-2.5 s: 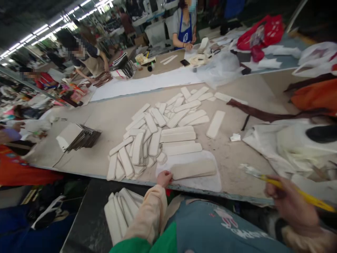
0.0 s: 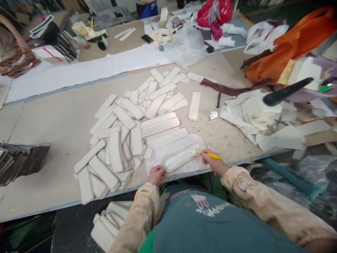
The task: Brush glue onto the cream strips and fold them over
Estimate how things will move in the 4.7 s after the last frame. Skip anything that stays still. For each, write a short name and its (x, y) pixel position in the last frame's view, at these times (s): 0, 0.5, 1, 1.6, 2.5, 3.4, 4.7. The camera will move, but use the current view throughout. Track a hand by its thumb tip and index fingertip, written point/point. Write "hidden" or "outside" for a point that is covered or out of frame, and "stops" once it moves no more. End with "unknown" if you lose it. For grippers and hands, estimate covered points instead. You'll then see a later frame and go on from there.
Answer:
yellow-handled glue brush: (206, 155) (210, 151) (215, 149) (228, 152) (244, 161) (233, 154) (212, 130)
cream rounded strip: (170, 138) (170, 138) (170, 138) (170, 138) (171, 136) (162, 128) (190, 129)
left hand: (166, 168)/(164, 171) (166, 168)/(164, 170) (166, 168)/(163, 170) (161, 166)/(161, 169) (160, 144)/(160, 143) (156, 140)/(156, 141) (187, 136)/(186, 133)
right hand: (202, 154)/(200, 156) (206, 151)/(205, 152) (210, 148)/(208, 150) (223, 150)/(220, 150) (241, 160)/(237, 157) (228, 155)/(225, 150) (198, 132)/(206, 128)

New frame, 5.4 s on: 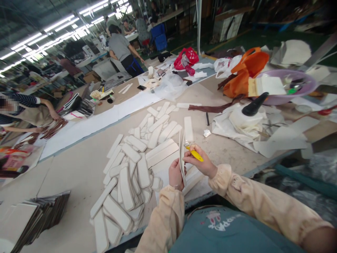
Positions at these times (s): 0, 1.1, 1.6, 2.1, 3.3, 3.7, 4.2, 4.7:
yellow-handled glue brush: (194, 153) (223, 150) (216, 169) (207, 163) (207, 162) (215, 165) (220, 150) (235, 133)
beige backing strip: (192, 181) (192, 181) (192, 181) (192, 181) (188, 178) (185, 165) (190, 158) (204, 147)
cream rounded strip: (182, 158) (196, 166) (193, 186) (189, 180) (189, 181) (184, 165) (183, 155) (193, 148)
cream rounded strip: (180, 156) (163, 153) stops
left hand: (181, 158)/(183, 160) (184, 176)/(183, 176) (180, 201)/(176, 203) (176, 195)/(172, 195) (175, 194)/(173, 199) (172, 185)/(168, 188) (158, 148)/(157, 147) (163, 154)/(160, 147)
right hand: (186, 159)/(192, 152) (213, 151)/(219, 150) (209, 174)/(214, 171) (201, 168)/(206, 166) (204, 166)/(205, 165) (209, 172)/(212, 167) (216, 153)/(217, 150) (225, 135)/(229, 135)

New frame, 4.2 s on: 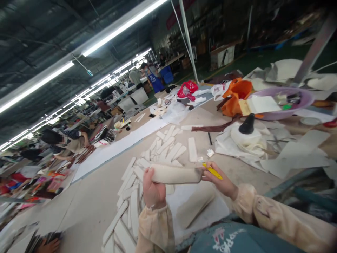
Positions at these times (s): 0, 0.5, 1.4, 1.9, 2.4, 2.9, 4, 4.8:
yellow-handled glue brush: (210, 169) (217, 154) (234, 144) (228, 144) (224, 147) (212, 175) (192, 211) (218, 177)
beige backing strip: (175, 176) (182, 168) (204, 163) (203, 171) (204, 172) (198, 198) (198, 204) (194, 195)
cream rounded strip: (175, 174) (180, 169) (203, 165) (201, 173) (203, 173) (198, 198) (200, 206) (195, 195)
left hand: (153, 168)/(154, 168) (160, 173)/(159, 168) (186, 177)/(183, 176) (189, 186)/(187, 184) (185, 190)/(186, 187) (182, 208)/(184, 212) (182, 212)/(182, 222) (181, 207)/(181, 210)
right hand: (205, 173)/(208, 170) (208, 156)/(214, 155) (226, 148)/(231, 146) (221, 149)/(225, 146) (217, 152)/(221, 148) (208, 180)/(212, 177) (194, 223)/(191, 216) (214, 183)/(214, 177)

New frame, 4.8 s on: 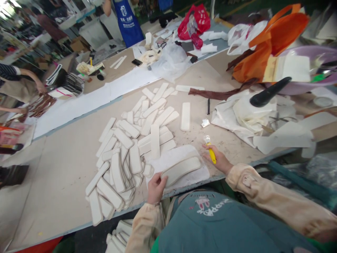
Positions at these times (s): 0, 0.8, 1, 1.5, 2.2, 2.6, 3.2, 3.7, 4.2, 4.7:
yellow-handled glue brush: (211, 150) (217, 142) (209, 141) (189, 133) (160, 99) (192, 145) (186, 179) (173, 181) (193, 165) (191, 171)
beige backing strip: (180, 163) (171, 157) (175, 157) (173, 151) (150, 118) stops
cream rounded strip: (180, 162) (171, 157) (175, 157) (173, 151) (149, 117) (149, 120) stops
left hand: (167, 176)/(166, 178) (147, 162)/(147, 161) (153, 164)/(150, 169) (148, 158)/(148, 163) (128, 125)/(127, 127) (164, 182)/(154, 169) (172, 187)/(164, 172) stops
right hand: (205, 156)/(206, 150) (208, 149)/(211, 143) (199, 147)/(203, 143) (182, 139)/(186, 136) (152, 102)/(159, 99) (186, 150)/(188, 147) (182, 183)/(183, 183) (170, 185)/(171, 186) (189, 168)/(190, 169) (187, 173)/(188, 175)

